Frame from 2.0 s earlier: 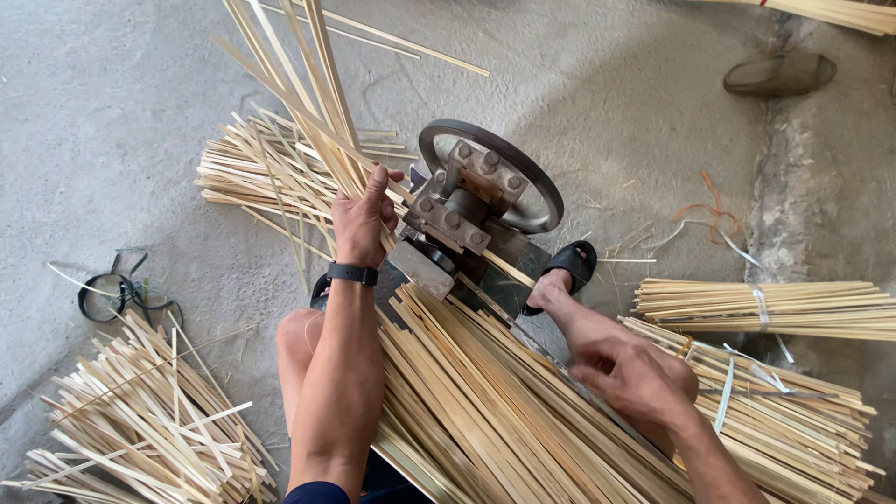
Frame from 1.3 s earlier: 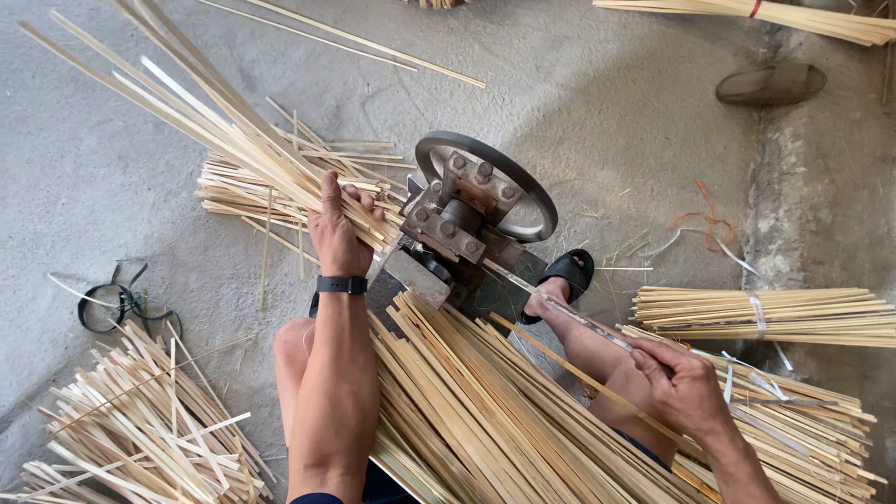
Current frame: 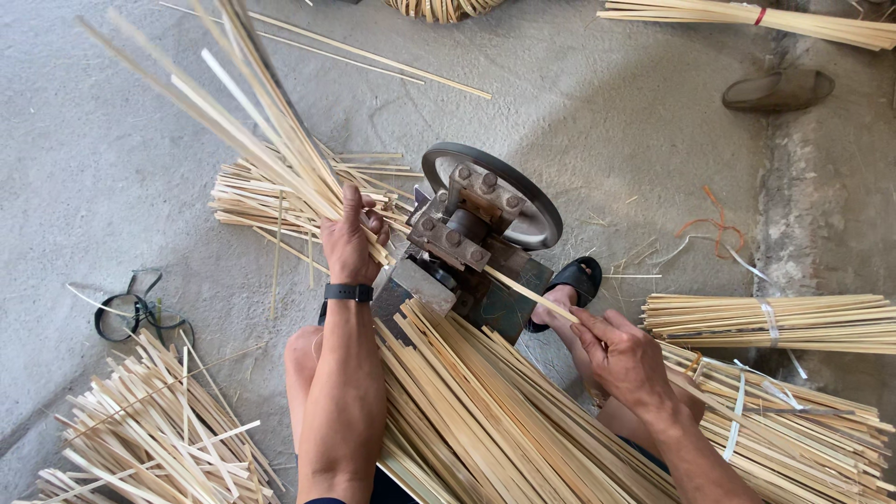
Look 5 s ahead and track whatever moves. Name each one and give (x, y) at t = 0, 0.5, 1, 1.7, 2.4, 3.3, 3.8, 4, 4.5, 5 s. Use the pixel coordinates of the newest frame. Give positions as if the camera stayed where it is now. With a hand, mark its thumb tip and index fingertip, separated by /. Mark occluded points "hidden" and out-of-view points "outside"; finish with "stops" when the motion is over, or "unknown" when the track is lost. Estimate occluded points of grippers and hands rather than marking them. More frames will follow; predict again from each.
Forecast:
bunch of thin split bamboo strips: (287, 147) (297, 140) (296, 136) (298, 133) (285, 144) (316, 145) (314, 142) (310, 144) (303, 149) (318, 145)
dark-faced bamboo strip: hidden hidden hidden hidden hidden hidden hidden hidden (585, 322) (516, 295)
left hand: (349, 189)/(354, 195) (375, 197)/(359, 186) (381, 197)/(364, 185) (381, 187)/(383, 192) (367, 191)/(375, 192) (391, 199)/(377, 185) (378, 186)/(373, 176) (367, 186)/(365, 175) (370, 191)/(361, 179) (397, 203)/(397, 199)
right hand: (575, 332)/(573, 311) (571, 331)/(570, 312) (557, 328)/(558, 307) (584, 414)/(587, 410) (631, 366)/(625, 345) (581, 341)/(575, 311) (579, 402)/(576, 396) (572, 401)/(572, 396) (603, 353)/(597, 328) (572, 355)/(574, 332)

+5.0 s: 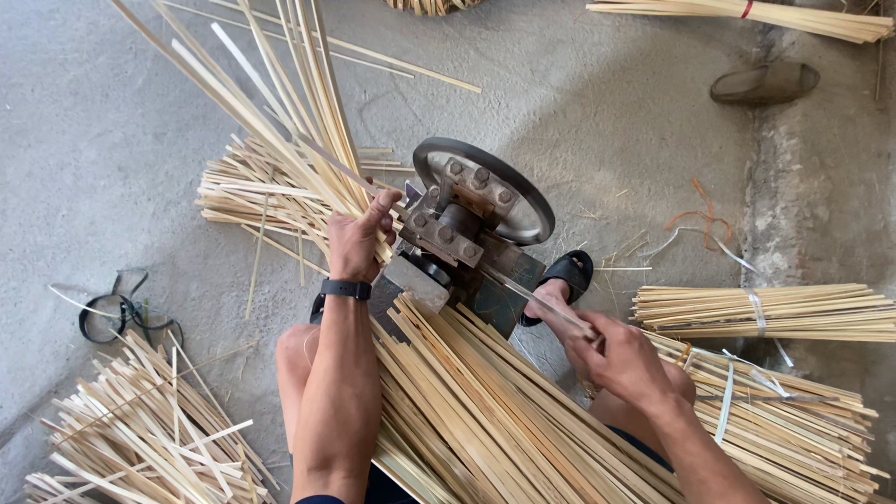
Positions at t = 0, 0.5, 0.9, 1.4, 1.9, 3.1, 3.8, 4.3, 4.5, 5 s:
bunch of thin split bamboo strips: (305, 133) (295, 129) (265, 145) (286, 136) (295, 128) (282, 130) (278, 130) (269, 136) (274, 133) (284, 125)
dark-faced bamboo strip: (511, 284) (261, 125) hidden hidden hidden hidden hidden hidden hidden hidden
bamboo strip: hidden hidden hidden (579, 320) (533, 297) hidden hidden hidden hidden hidden
dark-faced bamboo strip: hidden hidden hidden hidden hidden (553, 303) (244, 118) hidden hidden hidden
bamboo strip: hidden hidden hidden hidden hidden hidden (570, 367) (566, 314) (560, 311) (545, 302)
left hand: (389, 193)/(389, 188) (368, 186)/(364, 175) (339, 184)/(337, 169) (365, 185)/(358, 170) (384, 189)/(382, 185) (372, 187)/(373, 188) (368, 185)/(378, 190) (363, 184)/(367, 187) (373, 189)/(367, 183) (385, 187)/(384, 196)
right hand: (568, 344)/(570, 321) (581, 403)/(578, 400) (582, 405)/(582, 398) (614, 366)/(614, 340) (575, 351)/(579, 327) (600, 333)/(596, 320) (617, 392)/(615, 382) (616, 344)/(611, 334) (606, 341)/(602, 330) (575, 347)/(579, 334)

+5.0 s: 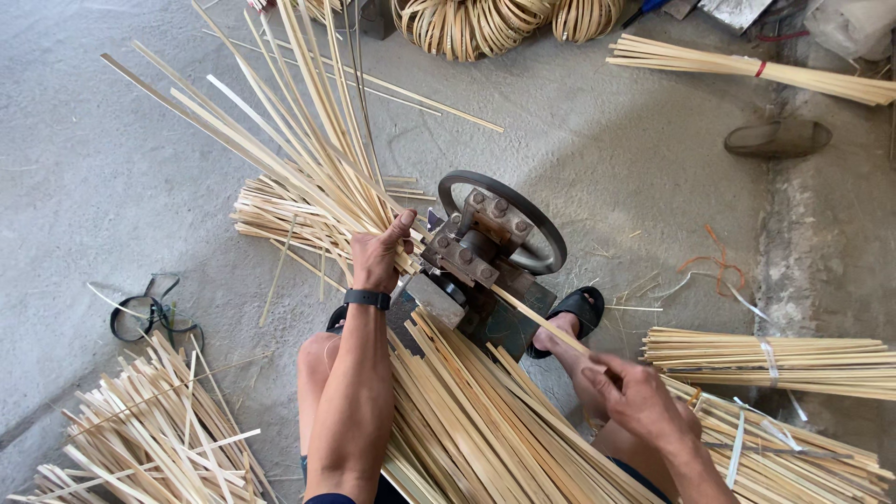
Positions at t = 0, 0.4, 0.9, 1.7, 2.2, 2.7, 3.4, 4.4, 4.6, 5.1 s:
bunch of thin split bamboo strips: (325, 157) (306, 152) (84, 364) hidden hidden hidden hidden hidden hidden hidden
bunch of thin split bamboo strips: hidden hidden hidden hidden hidden hidden hidden (382, 177) (348, 168) (359, 175)
bamboo strip: hidden hidden hidden hidden (586, 358) (571, 344) (321, 157) hidden hidden hidden
bamboo strip: hidden hidden hidden hidden hidden hidden hidden hidden (593, 400) (575, 353)
left hand: (411, 216)/(409, 224) (389, 207)/(395, 213) (215, 390)/(200, 388) (452, 452)/(459, 431) (513, 423)/(515, 410) (383, 260)/(380, 243) (389, 204)/(396, 211) (406, 209)/(409, 218) (379, 199)/(388, 205) (387, 216)/(390, 224)
right hand: (586, 379)/(591, 368) (550, 421)/(550, 410) (534, 363)/(536, 351) (570, 376)/(569, 361) (616, 381)/(618, 366) (605, 375)/(606, 362) (590, 426)/(585, 418) (583, 422)/(579, 415) (612, 419)/(609, 409) (613, 383)/(614, 370)

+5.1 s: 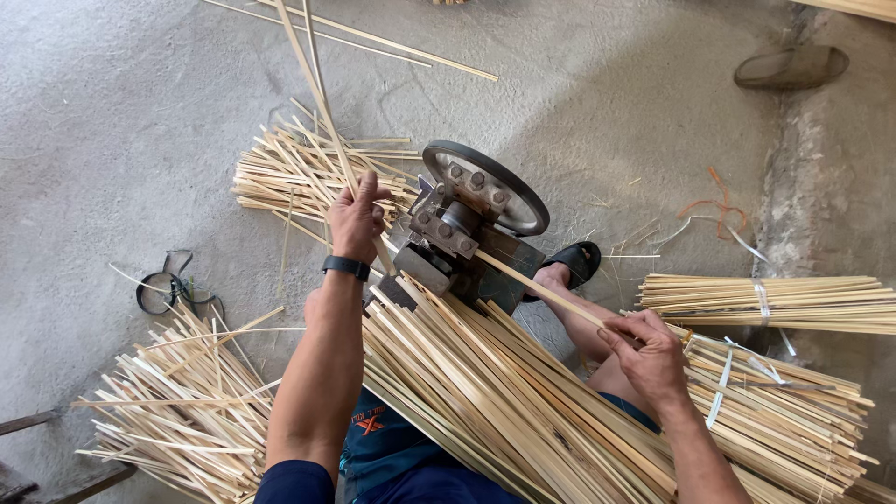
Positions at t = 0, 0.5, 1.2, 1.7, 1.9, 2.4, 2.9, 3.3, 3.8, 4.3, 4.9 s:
bunch of thin split bamboo strips: (333, 133) (348, 136) (273, 120) (348, 140) (345, 140) (346, 123) (299, 126) (311, 138) (334, 138) (335, 130) (330, 139)
bamboo strip: hidden hidden (590, 317) (571, 313) (567, 309) (523, 282) hidden hidden hidden hidden hidden
bamboo strip: hidden hidden hidden hidden hidden hidden (590, 347) (594, 328) (565, 309) (252, 96) hidden
bamboo strip: hidden hidden hidden hidden hidden hidden hidden hidden hidden (591, 350) (566, 312)
left hand: (367, 175)/(373, 183) (391, 179)/(390, 181) (321, 169)/(340, 167) (392, 185)/(387, 187) (389, 180)/(382, 181) (385, 174)/(382, 177) (329, 159)/(340, 165) (341, 173)/(348, 189) (377, 181)/(369, 180) (356, 165)/(363, 178) (368, 174)/(367, 178)
right hand: (605, 334)/(607, 322) (591, 353)/(601, 335) (611, 343)/(608, 335) (578, 314)/(574, 302) (576, 313)/(573, 303) (567, 343)/(566, 314) (613, 356)/(615, 350) (662, 364)/(663, 354) (615, 343)/(617, 334) (611, 366)/(611, 358) (604, 353)/(606, 341)

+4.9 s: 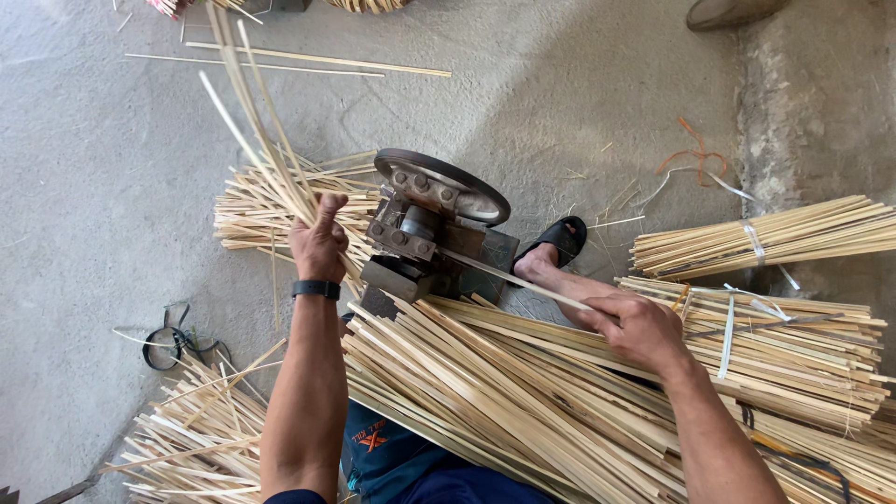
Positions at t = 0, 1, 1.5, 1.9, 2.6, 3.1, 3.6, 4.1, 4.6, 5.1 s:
bunch of thin split bamboo strips: (277, 168) (248, 175) (293, 167) (254, 159) (288, 165) (224, 175) (290, 170) (240, 181) (200, 200) (288, 176)
bamboo strip: hidden (583, 307) (508, 277) (164, 136) hidden hidden hidden hidden hidden hidden
bamboo strip: hidden hidden hidden (597, 328) (477, 256) (163, 128) hidden hidden hidden hidden
bamboo strip: hidden hidden hidden hidden hidden (578, 321) (547, 294) hidden hidden hidden
bamboo strip: hidden hidden hidden hidden hidden hidden hidden (588, 328) (603, 294) (548, 293)
left hand: (322, 195)/(323, 199) (299, 201)/(304, 205) (338, 198)/(340, 202) (294, 190)/(304, 193) (332, 194)/(341, 200) (264, 189)/(274, 194) (340, 197)/(332, 197) (297, 181)/(291, 188) (243, 205)/(259, 216) (342, 205)/(334, 202)
right hand: (590, 326)/(590, 313) (667, 340)/(663, 330) (577, 326)/(582, 309) (631, 341)/(628, 329) (569, 330)/(576, 310) (640, 341)/(639, 330) (591, 324)/(592, 307) (620, 344)/(620, 338) (677, 338)/(678, 328) (586, 336)/(594, 308)

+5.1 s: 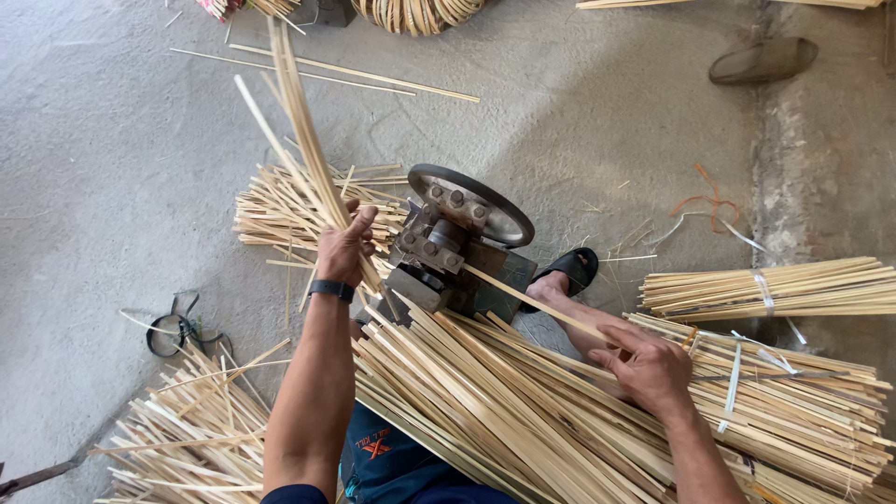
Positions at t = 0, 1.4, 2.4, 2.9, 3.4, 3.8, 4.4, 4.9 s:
bunch of thin split bamboo strips: (319, 175) (298, 175) (326, 162) (267, 157) (326, 168) (264, 161) (316, 180) (341, 185)
bamboo strip: hidden hidden hidden (553, 311) (269, 151) hidden hidden hidden
bamboo strip: hidden hidden hidden hidden hidden (578, 352) (560, 324) (266, 157)
left hand: (369, 208)/(359, 204) (338, 201)/(337, 196) (365, 195)/(363, 195) (307, 191)/(315, 199) (360, 199)/(363, 201) (303, 188)/(310, 194) (366, 215)/(365, 218) (370, 213)/(381, 223)
right hand: (595, 360)/(605, 334) (640, 361)/(641, 349) (588, 368)/(593, 355) (599, 340)/(595, 329) (586, 374)/(588, 367) (604, 372)/(603, 364) (620, 357)/(620, 346) (608, 381)/(612, 367)

